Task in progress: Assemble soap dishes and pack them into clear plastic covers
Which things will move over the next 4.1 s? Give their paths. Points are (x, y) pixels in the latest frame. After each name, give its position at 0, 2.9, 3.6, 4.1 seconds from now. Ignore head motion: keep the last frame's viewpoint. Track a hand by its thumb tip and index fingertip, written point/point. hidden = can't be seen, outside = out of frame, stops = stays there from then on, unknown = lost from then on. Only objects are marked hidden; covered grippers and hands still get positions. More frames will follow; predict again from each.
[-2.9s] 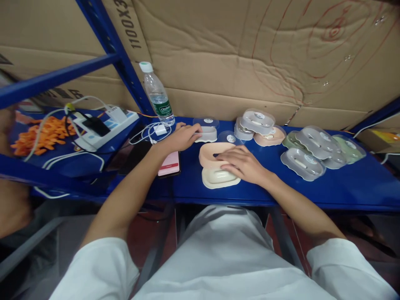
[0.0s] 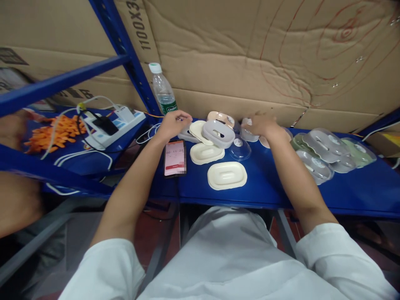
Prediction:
smartphone with pink screen: (175, 158) (175, 158) (175, 176) (175, 169)
left hand: (193, 121)/(192, 120) (180, 185)/(169, 183) (157, 203)/(159, 195) (163, 197)/(158, 194)

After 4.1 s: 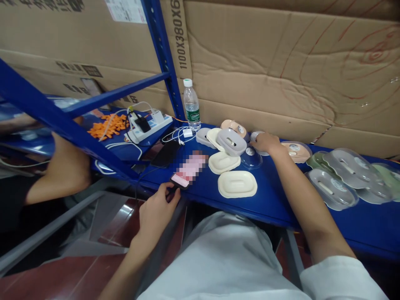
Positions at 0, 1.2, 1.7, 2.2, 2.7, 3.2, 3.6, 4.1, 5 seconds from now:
black pen: (171, 193) (189, 103) (195, 129) hidden hidden hidden hidden hidden hidden
gray soap dish insert: hidden (257, 139) (257, 141) (247, 126) (249, 139) stops
clear plastic cover: hidden (257, 136) (256, 136) (259, 133) (263, 128) stops
left hand: (176, 191)/(172, 187) (187, 108)/(189, 104) (194, 133)/(196, 128) (221, 137)/(222, 138) (218, 145)/(221, 145) (158, 140)/(161, 134) (163, 134)/(163, 127) (150, 143)/(147, 138) (206, 178)/(215, 160)

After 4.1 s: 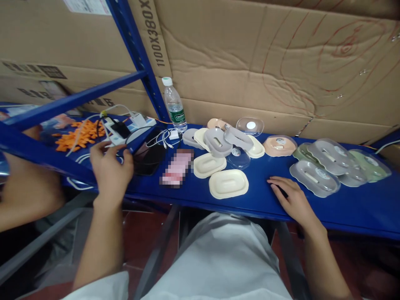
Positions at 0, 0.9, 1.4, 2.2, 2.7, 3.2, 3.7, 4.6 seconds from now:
gray soap dish insert: (314, 178) (312, 175) (281, 173) (268, 171) (266, 171) (226, 124) (223, 122) (223, 122)
clear plastic cover: (316, 176) (312, 173) (282, 170) (256, 130) (254, 135) hidden hidden hidden
cream soap dish base: hidden hidden hidden hidden (262, 177) (262, 177) (263, 173) (246, 129)
left hand: (130, 149)/(125, 144) (194, 182)/(201, 163) (230, 196)/(239, 194) (231, 197)/(239, 193) stops
right hand: (272, 187)/(266, 183) (285, 178)/(300, 163) (281, 183)/(284, 168) (252, 138)/(252, 124) (271, 180)/(266, 171) (238, 127)/(232, 123) (268, 188)/(263, 176) (278, 139)/(284, 128)

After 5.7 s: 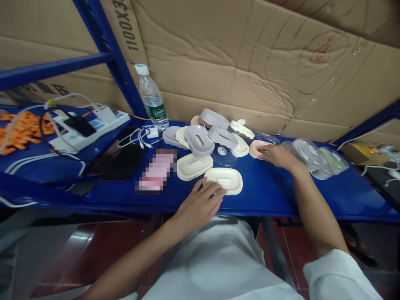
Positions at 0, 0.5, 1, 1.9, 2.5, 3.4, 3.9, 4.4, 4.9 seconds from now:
peach soap dish insert: (260, 149) (258, 137) (265, 137) stops
gray soap dish insert: (307, 153) (307, 153) (303, 151) (206, 157) (202, 146) (222, 142) (238, 130) (228, 133) (228, 133)
clear plastic cover: (308, 151) (308, 151) (303, 148) (230, 140) hidden hidden hidden hidden hidden
cream soap dish base: hidden hidden hidden (198, 170) (199, 154) (214, 162) (194, 114) (184, 125) (176, 129)
left hand: (221, 199)/(227, 193) (221, 200)/(227, 194) (220, 199)/(227, 194) (216, 172)/(198, 136) (222, 160)/(201, 124) (220, 172)/(203, 138) (197, 124)/(178, 98) (186, 130)/(167, 108) (234, 223)/(245, 203)
right hand: (259, 156)/(256, 153) (260, 140)/(255, 136) (294, 158)/(305, 141) (226, 150)/(223, 125) (223, 166)/(217, 141) (240, 153)/(234, 145) (245, 141)/(242, 136) (260, 147)/(257, 141) (291, 156)/(292, 149)

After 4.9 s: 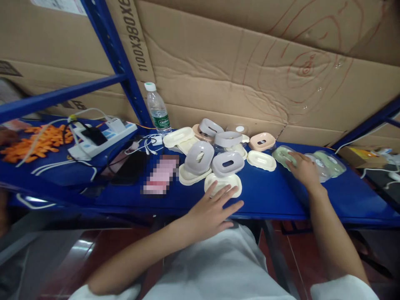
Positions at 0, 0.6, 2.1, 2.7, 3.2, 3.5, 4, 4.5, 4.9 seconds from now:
green soap dish insert: (285, 157) (280, 157) (236, 133) stops
clear plastic cover: (286, 154) (289, 150) (279, 148) stops
gray soap dish insert: (319, 169) (319, 169) (302, 163) (303, 165) (294, 162) (296, 163) (292, 162) (251, 120) (222, 126)
clear plastic cover: (320, 167) (320, 167) (303, 160) (259, 139) (257, 136) (257, 136) (257, 136) hidden hidden
left hand: (233, 224)/(243, 204) (229, 216)/(233, 204) stops
right hand: (287, 160)/(288, 153) (278, 161)/(281, 159) (304, 159)/(306, 154) (260, 141)/(258, 135) (287, 162)/(291, 157) (292, 168)/(294, 162) (295, 160)/(297, 159) (255, 129)/(251, 122) (233, 127)/(229, 118)

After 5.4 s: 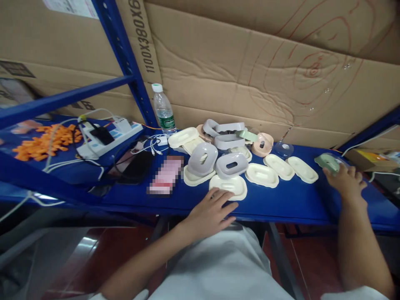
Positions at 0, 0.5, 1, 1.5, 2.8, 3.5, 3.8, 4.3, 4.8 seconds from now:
cream soap dish base: (228, 187) (228, 187) (228, 187) (228, 187) (228, 187) (228, 187) (228, 187) (232, 186) (246, 183)
cream soap dish base: (262, 175) (262, 175) (262, 175) (262, 175) (262, 175) (262, 175) (262, 175) (262, 175) (278, 183)
green soap dish insert: (330, 163) (317, 162) (313, 161) (313, 161) hidden (233, 117) (226, 118) stops
clear plastic cover: (333, 161) (322, 159) (337, 152) (229, 130) stops
right hand: (323, 167)/(337, 160) (323, 158)/(331, 156) (334, 154)/(340, 151) (231, 143)/(230, 125) unknown

